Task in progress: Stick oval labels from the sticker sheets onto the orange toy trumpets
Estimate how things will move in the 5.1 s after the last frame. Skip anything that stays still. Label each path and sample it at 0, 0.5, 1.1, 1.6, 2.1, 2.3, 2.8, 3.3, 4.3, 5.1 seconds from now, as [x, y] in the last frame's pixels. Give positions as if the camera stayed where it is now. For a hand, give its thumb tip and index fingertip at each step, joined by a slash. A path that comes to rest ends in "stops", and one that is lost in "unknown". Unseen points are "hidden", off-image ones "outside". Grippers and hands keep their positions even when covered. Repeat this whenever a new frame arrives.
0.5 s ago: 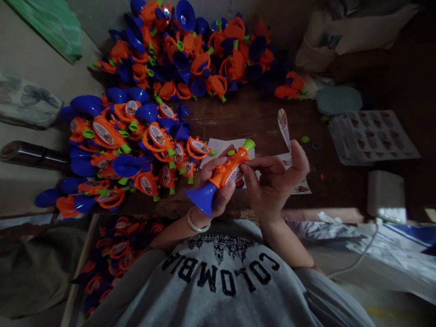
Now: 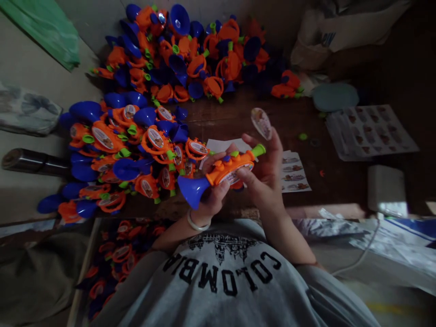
orange toy trumpet with blue bell: [228, 169] [230, 170] [230, 173] [230, 172] [226, 171] [216, 172] [125, 135] stops
white sheet of oval stickers: [289, 173] [289, 173] [289, 173] [289, 173] [289, 173] [289, 173] [289, 173] [289, 173] [284, 175] [272, 172]
oval printed label: [262, 124] [248, 151] [234, 179] [235, 178] [229, 177] [221, 174] [162, 148] [125, 132] stops

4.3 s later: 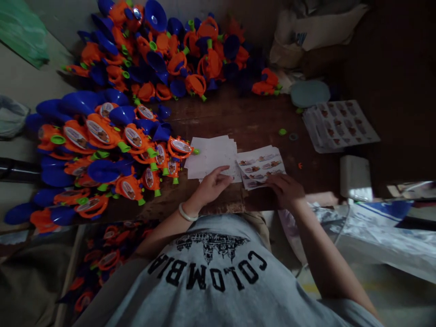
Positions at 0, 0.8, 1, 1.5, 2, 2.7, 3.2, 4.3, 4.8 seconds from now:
orange toy trumpet with blue bell: [262, 88] [262, 88] [262, 88] [262, 88] [262, 88] [262, 88] [258, 83] [227, 145] [228, 144]
white sheet of oval stickers: [262, 168] [244, 164] [233, 180] [219, 187] [212, 178] [225, 160] [222, 163] stops
oval printed label: hidden hidden hidden hidden [223, 143] hidden hidden [239, 107] [266, 104]
oval printed label: hidden hidden hidden hidden hidden hidden [247, 71] [268, 107] [297, 107]
left hand: [233, 177]/[231, 169] [229, 182]/[227, 169] [227, 182]/[222, 179] [212, 172]/[216, 174] [207, 171]/[213, 173] [213, 156]/[220, 151] [220, 161]/[225, 151] [229, 166]/[233, 145] [213, 167]/[206, 148]
right hand: [270, 181]/[265, 183] [254, 181]/[258, 168] [257, 176]/[255, 177] [223, 194]/[218, 198] [225, 175]/[235, 148] [253, 120]/[263, 90] [251, 95]/[244, 84] [228, 153]/[270, 111] [246, 143]/[295, 112]

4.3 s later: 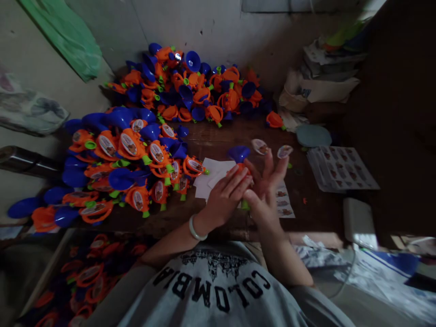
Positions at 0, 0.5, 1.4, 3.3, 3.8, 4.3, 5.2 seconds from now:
orange toy trumpet with blue bell: [243, 174] [242, 173] [228, 181] [228, 179] [228, 178] [225, 187] [231, 184]
oval printed label: [260, 146] [282, 148] [234, 188] [229, 186] [229, 186] hidden hidden
oval printed label: [285, 152] [309, 156] [271, 153] [281, 150] [271, 149] [235, 179] [234, 188]
left hand: [241, 194]/[250, 176] [228, 193]/[225, 175] [235, 200]/[225, 171] unknown
right hand: [245, 184]/[285, 154] [261, 176]/[307, 159] [243, 183]/[282, 161] [238, 178]/[281, 159] [242, 176]/[277, 151] [240, 212]/[252, 189] [244, 185]/[247, 185]

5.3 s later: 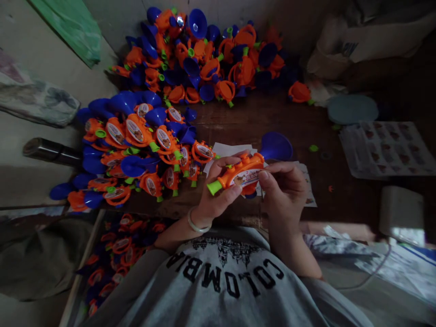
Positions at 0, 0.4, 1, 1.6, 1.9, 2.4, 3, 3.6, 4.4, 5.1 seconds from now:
orange toy trumpet with blue bell: [243, 173] [240, 172] [236, 171] [221, 123] [210, 131] stops
white sheet of oval stickers: [246, 178] [246, 178] [246, 178] [246, 178] [246, 178] [246, 178] [238, 155] [226, 163] [223, 163] [243, 164]
oval printed label: [247, 178] [243, 178] [240, 175] [221, 121] [210, 129] stops
left hand: [239, 188]/[237, 163] [240, 189]/[235, 166] [238, 185]/[234, 163] [236, 180]/[236, 166] [223, 175]/[222, 162] [238, 187]/[232, 173] [233, 171]/[233, 165] [233, 176]/[230, 167] [222, 167]/[212, 150] [234, 160]/[232, 154]
right hand: [259, 172]/[262, 172] [254, 170]/[259, 170] [256, 165]/[287, 142] [242, 120]/[245, 114] [239, 137]/[241, 132] [260, 164]/[264, 154] [255, 171]/[256, 162] [241, 180]/[243, 172] [246, 183]/[269, 165] [242, 223]/[240, 228]

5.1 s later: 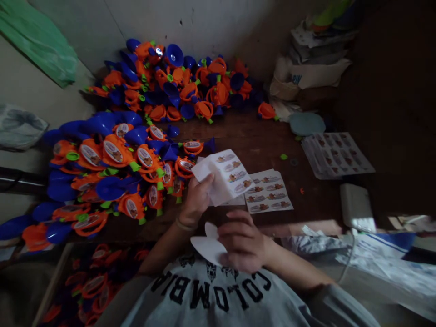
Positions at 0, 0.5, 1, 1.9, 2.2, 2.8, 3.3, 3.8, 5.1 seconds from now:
orange toy trumpet with blue bell: [266, 111] [266, 111] [256, 128] [220, 186] [222, 193] [225, 191] [227, 192] [226, 194] [221, 195]
oval printed label: [213, 233] hidden hidden [241, 198] [228, 199] [230, 198] [231, 198] [230, 202] hidden
oval printed label: [208, 250] [287, 90] [288, 100] [298, 155] [279, 160] [288, 163] [289, 163] [309, 165] [228, 188]
left hand: [215, 173]/[214, 167] [225, 195]/[237, 185] [231, 195]/[234, 184] [213, 203]/[208, 176] [225, 216]/[212, 185] [227, 210]/[215, 183] [227, 206]/[216, 182] [229, 209]/[217, 192] [231, 208]/[222, 178]
right hand: [226, 235]/[225, 240] [271, 108]/[278, 90] unknown

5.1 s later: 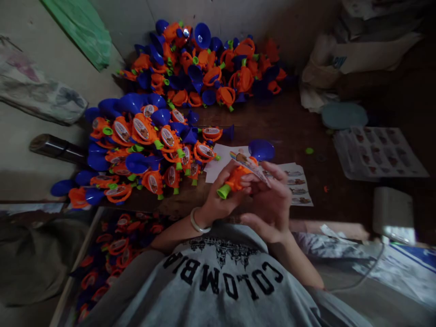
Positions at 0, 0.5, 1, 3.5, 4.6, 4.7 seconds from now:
orange toy trumpet with blue bell: [241, 176] [243, 176] [240, 175] [115, 127] stops
oval printed label: [250, 168] [248, 179] [243, 179] [111, 124] stops
orange toy trumpet with blue bell: hidden hidden hidden [255, 70] [235, 87] [240, 90]
left hand: [250, 191]/[244, 159] [245, 194]/[242, 164] [242, 189]/[239, 166] [213, 164]/[222, 159] [237, 146]/[238, 141] [237, 148]/[237, 143]
right hand: [238, 215]/[258, 179] [256, 173]/[264, 173] [252, 173]/[258, 173] [255, 89]/[261, 74] [230, 113]/[230, 92] [237, 115]/[236, 95]

